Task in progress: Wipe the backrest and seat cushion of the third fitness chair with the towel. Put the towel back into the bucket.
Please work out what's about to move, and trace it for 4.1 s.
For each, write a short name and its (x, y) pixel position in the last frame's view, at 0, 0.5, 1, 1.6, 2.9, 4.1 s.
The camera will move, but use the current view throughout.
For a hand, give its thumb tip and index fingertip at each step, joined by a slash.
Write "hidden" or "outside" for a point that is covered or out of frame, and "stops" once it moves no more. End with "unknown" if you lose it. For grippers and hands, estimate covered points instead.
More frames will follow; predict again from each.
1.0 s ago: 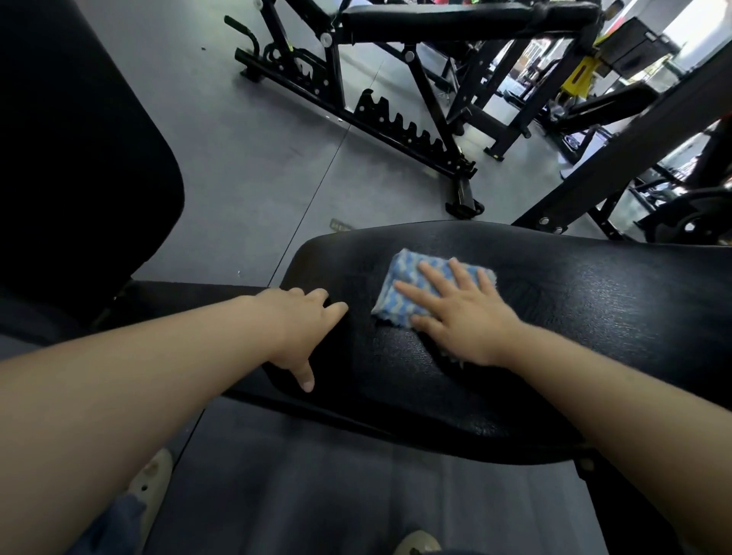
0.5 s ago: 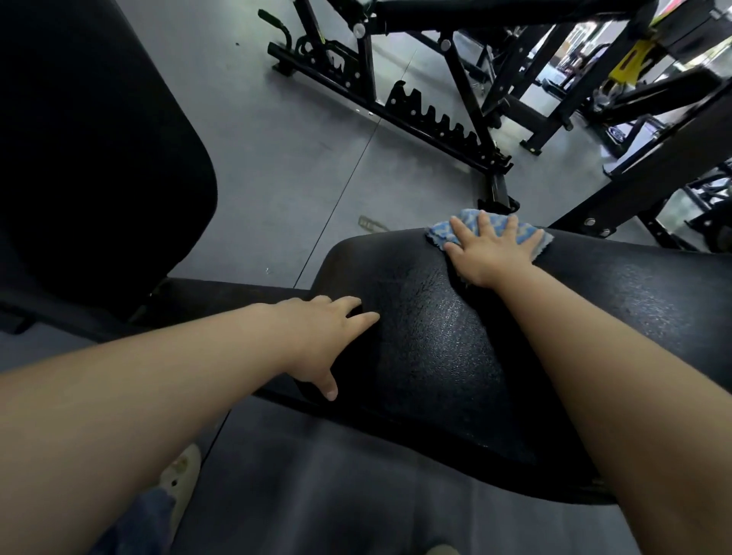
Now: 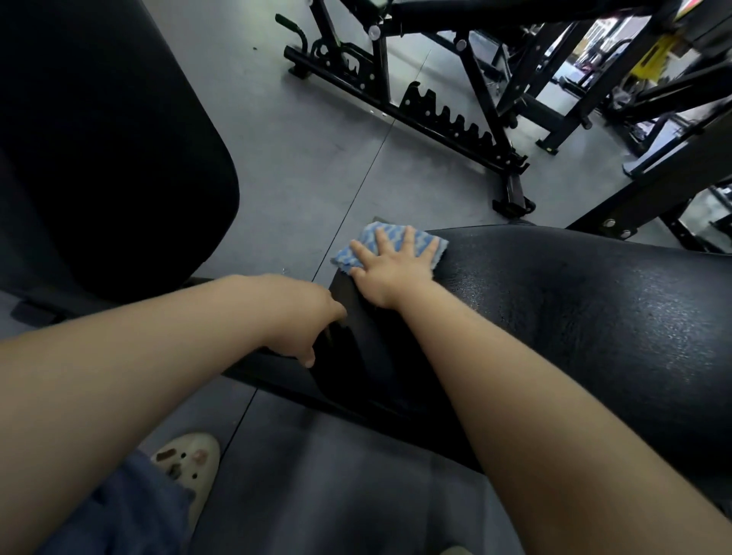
blue and white patterned towel: (389, 247) (351, 315) (433, 375) (501, 273) (297, 381) hidden
left hand: (312, 358)/(344, 314) (312, 317)/(343, 295) (358, 397)/(398, 294) (344, 404)/(404, 289) (288, 348)/(277, 309) unknown
right hand: (352, 263)/(352, 236) (301, 340)/(293, 313) (409, 440)/(405, 387) (455, 288)/(462, 255) (264, 370)/(284, 322) unknown

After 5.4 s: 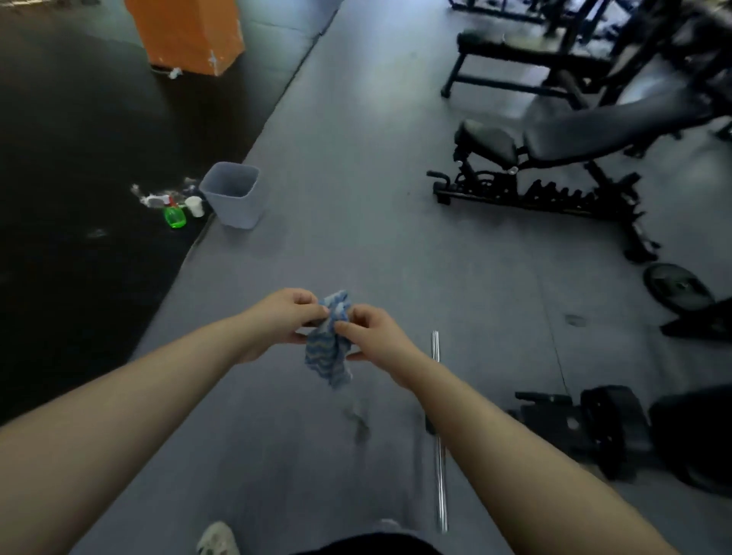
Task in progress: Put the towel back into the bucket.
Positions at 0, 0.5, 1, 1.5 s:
blue and white patterned towel: (328, 340) (283, 273) (238, 114) (216, 98)
left hand: (326, 309)/(321, 315) (294, 259)/(287, 259) (237, 102)/(232, 98) (215, 89)/(213, 87)
right hand: (333, 325)/(332, 328) (294, 266)/(291, 269) (252, 107)/(250, 106) (232, 96)/(229, 92)

